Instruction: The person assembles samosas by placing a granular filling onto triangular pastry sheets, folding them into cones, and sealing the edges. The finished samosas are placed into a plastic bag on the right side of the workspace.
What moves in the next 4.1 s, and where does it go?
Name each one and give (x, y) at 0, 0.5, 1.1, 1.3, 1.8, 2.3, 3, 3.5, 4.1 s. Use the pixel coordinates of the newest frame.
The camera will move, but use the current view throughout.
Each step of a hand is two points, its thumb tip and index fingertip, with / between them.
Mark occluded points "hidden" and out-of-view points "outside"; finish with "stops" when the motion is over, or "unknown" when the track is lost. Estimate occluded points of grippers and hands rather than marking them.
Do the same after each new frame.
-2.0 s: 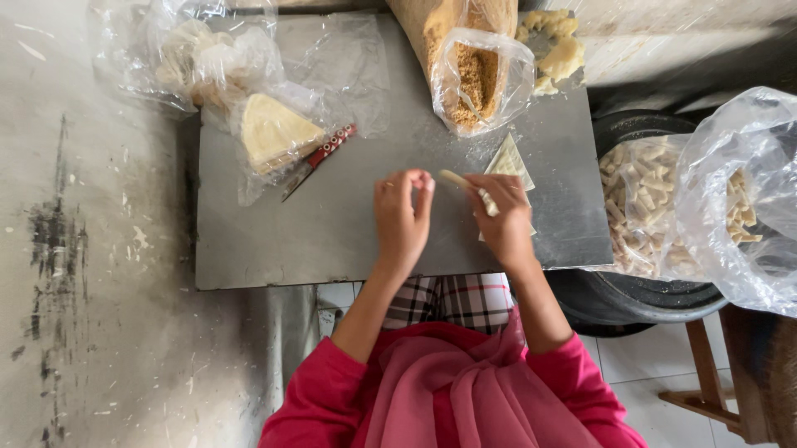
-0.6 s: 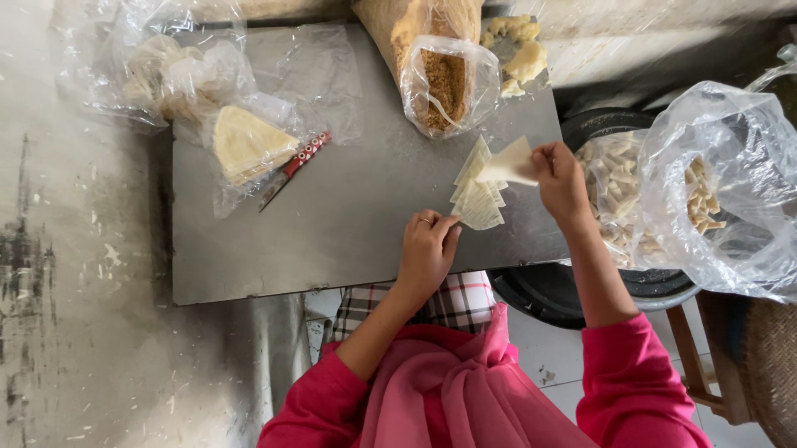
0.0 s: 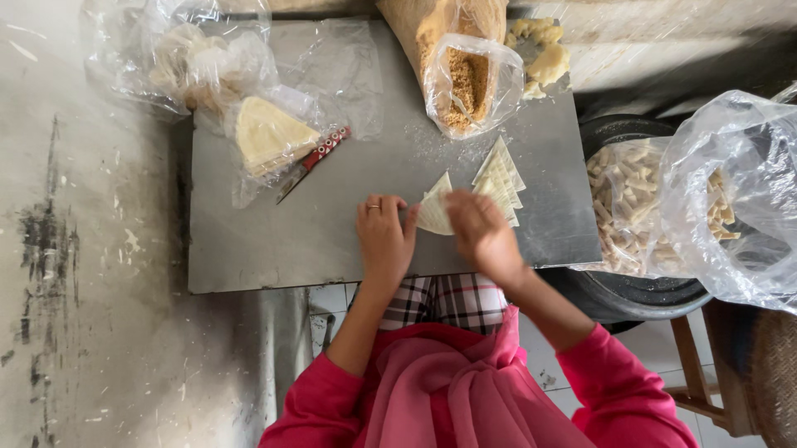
small translucent plastic spoon: hidden (462, 102) (472, 100) (470, 109) (476, 108) (476, 107) (450, 214) (447, 224) (477, 167)
left hand: (417, 207)/(400, 207) (425, 221)/(416, 219) (420, 224)/(414, 210) (421, 224)/(416, 211) (420, 224)/(415, 213) (420, 224)/(416, 214) (419, 224)/(413, 207) (427, 232)/(414, 206) (432, 224)/(411, 205)
right hand: (458, 214)/(450, 203) (476, 117)/(477, 109) (501, 113)/(494, 109) (489, 121)/(487, 117) (497, 122)/(495, 116) (509, 122)/(502, 118) (484, 233)/(481, 220) (479, 246)/(479, 234) (509, 191)/(506, 181)

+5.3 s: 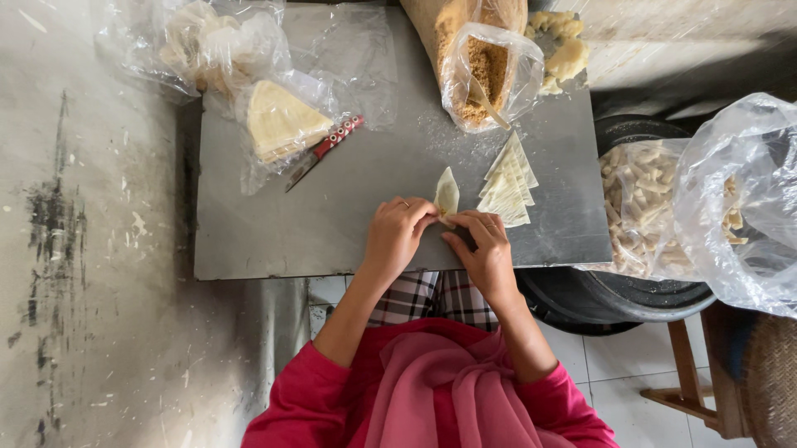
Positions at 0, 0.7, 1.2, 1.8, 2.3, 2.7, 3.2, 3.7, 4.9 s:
triangular pastry sheet: (447, 199) (448, 197) (448, 193) (445, 190) (445, 209) (450, 187) (491, 174) hidden hidden
triangular pastry sheet: hidden hidden hidden hidden hidden hidden hidden (504, 206) (449, 182)
left hand: (433, 217)/(432, 213) (434, 210)/(432, 208) (436, 199)/(429, 196) (431, 203)/(430, 201) (438, 216)/(429, 204) (446, 144)/(437, 135) (460, 161)/(455, 152) (468, 196)/(477, 196) (423, 175)/(408, 162)
right hand: (448, 234)/(454, 218) (455, 217)/(460, 208) (453, 204)/(465, 201) (453, 204)/(451, 196) (458, 221)/(456, 205) (472, 198)/(459, 158) (501, 196)/(509, 174) (712, 224)/(732, 220) (458, 208)/(455, 195)

